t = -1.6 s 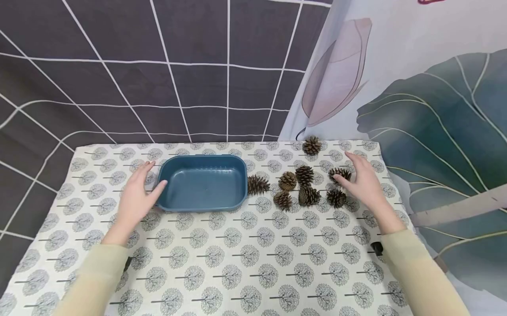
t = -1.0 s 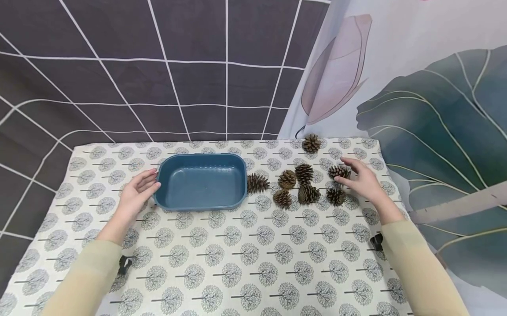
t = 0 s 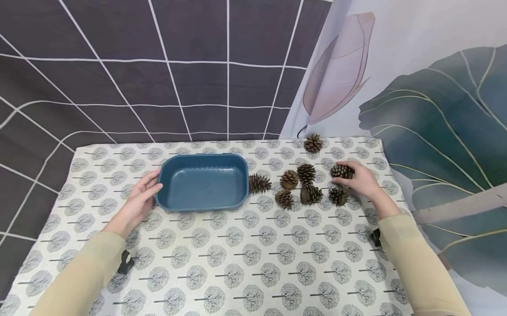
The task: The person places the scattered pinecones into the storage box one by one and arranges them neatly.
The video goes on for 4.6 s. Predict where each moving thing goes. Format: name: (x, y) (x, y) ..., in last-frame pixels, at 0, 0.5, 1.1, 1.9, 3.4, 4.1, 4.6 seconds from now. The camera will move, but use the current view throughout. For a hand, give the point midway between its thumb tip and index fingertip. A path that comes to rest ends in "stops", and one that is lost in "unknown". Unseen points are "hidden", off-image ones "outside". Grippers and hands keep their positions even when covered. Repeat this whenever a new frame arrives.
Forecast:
brown pinecone: (342, 172) (343, 171) (333, 163) (288, 159) (193, 183) (176, 193) (174, 195)
right hand: (339, 171) (340, 170) (330, 162) (289, 157) (190, 183) (172, 196) (170, 198)

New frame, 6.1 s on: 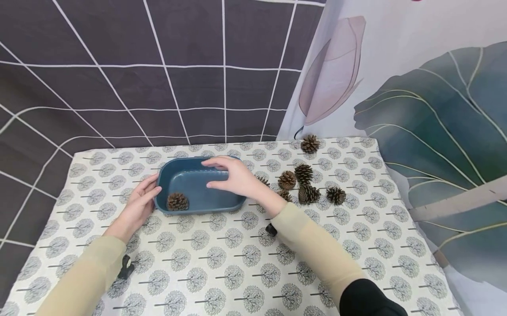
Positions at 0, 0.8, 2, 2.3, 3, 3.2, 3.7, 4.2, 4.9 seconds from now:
brown pinecone: (262, 182) (262, 182) (257, 185) (257, 185) (260, 180) (262, 176) (264, 168) (246, 173) (221, 187)
right hand: (206, 175) (256, 171) (263, 184) (263, 185) (265, 179) (268, 174) (269, 167) (250, 170) (223, 185)

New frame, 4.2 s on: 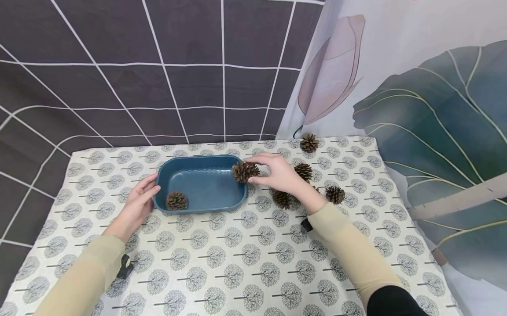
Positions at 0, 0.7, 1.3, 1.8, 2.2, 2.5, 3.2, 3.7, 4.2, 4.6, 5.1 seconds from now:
brown pinecone: (246, 172) (220, 186) (211, 194) (201, 196) (195, 197) stops
right hand: (249, 170) (222, 185) (209, 194) (197, 199) (191, 200) (191, 200) (197, 193) (219, 184) (249, 179) (267, 181) (279, 189)

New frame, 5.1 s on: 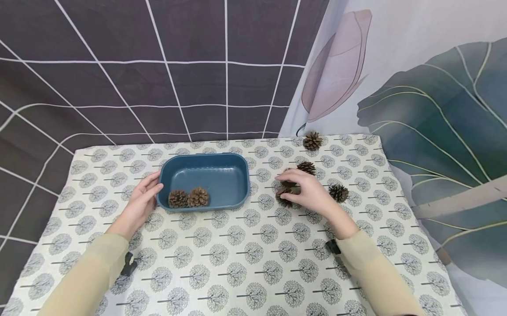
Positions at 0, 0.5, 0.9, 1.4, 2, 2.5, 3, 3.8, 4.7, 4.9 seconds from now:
brown pinecone: (284, 197) (285, 195) (285, 195) (285, 195) (283, 192) (279, 189) (267, 182) (240, 175) (220, 186) (219, 188)
right hand: (282, 187) (286, 193) (286, 195) (287, 196) (285, 194) (281, 188) (269, 182) (240, 174) (219, 187) (218, 189)

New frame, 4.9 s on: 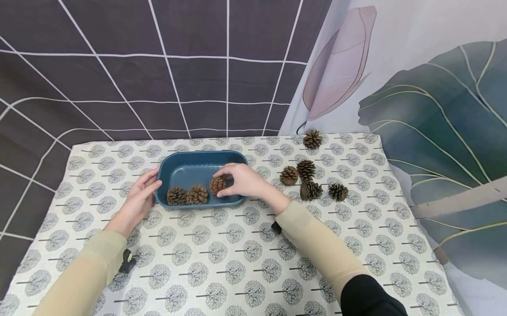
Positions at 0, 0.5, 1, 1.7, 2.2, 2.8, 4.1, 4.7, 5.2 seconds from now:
right hand: (217, 186) (216, 191) (216, 192) (215, 192) (216, 188) (234, 176) (306, 176) (331, 181) (346, 186)

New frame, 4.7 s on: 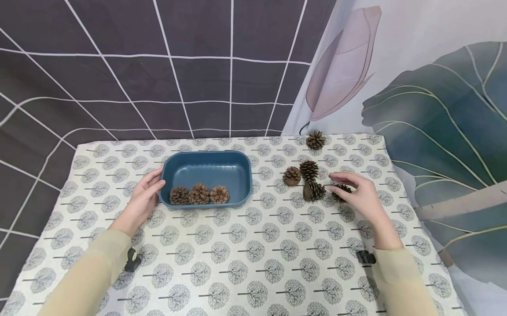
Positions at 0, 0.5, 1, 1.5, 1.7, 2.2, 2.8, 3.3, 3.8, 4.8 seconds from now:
dark brown pinecone: (341, 192) (341, 192) (341, 192) (341, 192) (341, 191) (340, 191) (341, 190) (342, 185) (327, 182) (283, 177)
right hand: (334, 182) (349, 186) (352, 191) (353, 191) (352, 190) (348, 190) (350, 190) (352, 185) (337, 181) (292, 176)

